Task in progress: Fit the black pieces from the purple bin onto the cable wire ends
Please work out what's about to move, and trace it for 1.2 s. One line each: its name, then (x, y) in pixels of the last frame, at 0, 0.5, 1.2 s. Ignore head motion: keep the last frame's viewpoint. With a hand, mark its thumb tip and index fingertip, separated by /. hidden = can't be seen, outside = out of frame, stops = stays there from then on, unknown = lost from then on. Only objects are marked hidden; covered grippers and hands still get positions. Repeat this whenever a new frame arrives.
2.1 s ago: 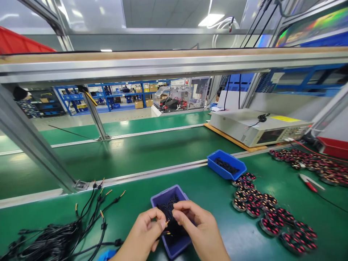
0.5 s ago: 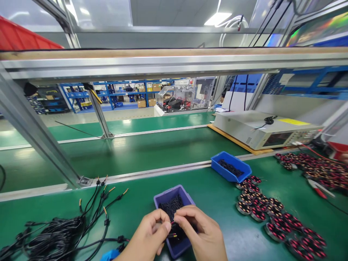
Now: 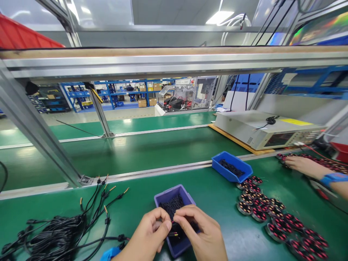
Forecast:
small black plastic piece: (173, 220) (177, 211) (176, 221)
left hand: (172, 215)/(168, 226) (175, 218)/(167, 227) (179, 221)/(169, 229)
right hand: (177, 214)/(176, 219) (179, 208)/(176, 204) (177, 211)/(176, 216)

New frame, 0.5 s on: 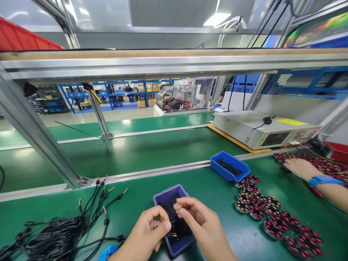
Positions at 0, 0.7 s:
small black plastic piece: (176, 210) (175, 219)
right hand: (178, 207)/(174, 203) (175, 210)/(175, 215)

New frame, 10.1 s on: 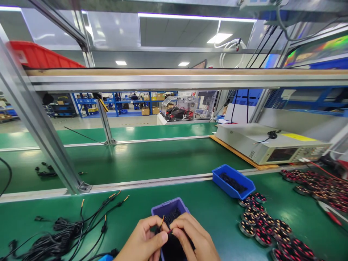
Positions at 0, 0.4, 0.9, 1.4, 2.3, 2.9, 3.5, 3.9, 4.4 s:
black cable with stripped wire ends: (164, 231) (163, 232) (163, 231) (161, 233) (169, 245) (165, 243) (166, 242) (166, 241) (165, 247)
small black plastic piece: (170, 232) (173, 225) (169, 231) (165, 233) hidden hidden hidden hidden hidden
left hand: (170, 230)/(165, 233) (169, 227)/(164, 235) (169, 228)/(165, 233) (167, 234)/(162, 231) (173, 232)/(168, 241) (170, 227)/(166, 238) (170, 227)/(166, 238) (169, 228)/(164, 238) (171, 233)/(163, 242)
right hand: (176, 225)/(170, 233) (177, 222)/(171, 217) (174, 226)/(167, 228) (173, 228)/(169, 234) (175, 235)/(169, 240) (177, 228)/(174, 234) (176, 230)/(175, 236) (174, 230)/(169, 237) (184, 226)/(171, 230)

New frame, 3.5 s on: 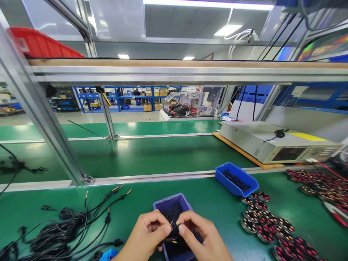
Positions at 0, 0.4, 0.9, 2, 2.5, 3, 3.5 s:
black cable with stripped wire ends: (169, 235) (169, 234) (168, 240) (168, 238) (167, 240) (168, 241) (168, 243)
left hand: (174, 221)/(169, 232) (172, 222)/(167, 231) (175, 227)/(165, 235) (171, 222)/(166, 231) (175, 224)/(166, 234) (175, 228)/(166, 236) (175, 232)/(166, 239)
right hand: (179, 224)/(178, 230) (177, 224)/(172, 231) (187, 221)/(174, 224) (183, 226)/(167, 216) (173, 219)/(171, 231) (184, 218)/(170, 216) (186, 221)/(172, 220)

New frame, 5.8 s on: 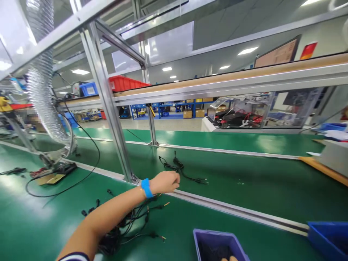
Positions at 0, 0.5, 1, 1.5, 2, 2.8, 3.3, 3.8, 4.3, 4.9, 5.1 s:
black cable with stripped wire ends: (142, 236) (142, 236) (198, 259) outside outside outside outside outside stops
left hand: (179, 187)/(178, 184) (127, 244)/(138, 231) outside outside outside outside outside outside outside outside outside

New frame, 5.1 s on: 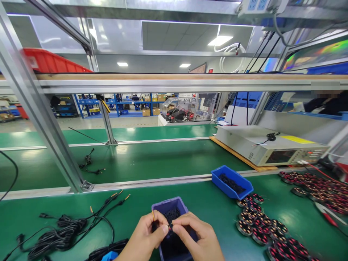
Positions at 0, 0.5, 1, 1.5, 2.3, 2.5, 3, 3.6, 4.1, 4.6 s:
black cable with stripped wire ends: (160, 226) (162, 228) (165, 226) (167, 234) (169, 236) (170, 236) (169, 237) (169, 237) (171, 241) (171, 242)
purple plastic bin: (172, 225) (172, 225) (172, 225) (180, 225) (176, 223) stops
small black plastic piece: hidden hidden hidden hidden (177, 224) (178, 225) (176, 226) (177, 227) (179, 225) (177, 231)
left hand: (170, 219)/(166, 229) (169, 224)/(166, 223) (172, 225)/(164, 221) (170, 226)/(174, 228) (171, 223)/(168, 232) (171, 223)/(168, 233) (171, 223)/(165, 233) (172, 223)/(166, 233) (173, 225)/(166, 236) (175, 227)/(168, 237)
right hand: (174, 222)/(171, 227) (169, 224)/(168, 228) (171, 219)/(167, 220) (169, 224)/(163, 231) (183, 221)/(177, 222) (184, 223)/(177, 224) (183, 224)/(175, 225) (182, 223)/(174, 228) (182, 224)/(177, 220) (180, 227)/(176, 229)

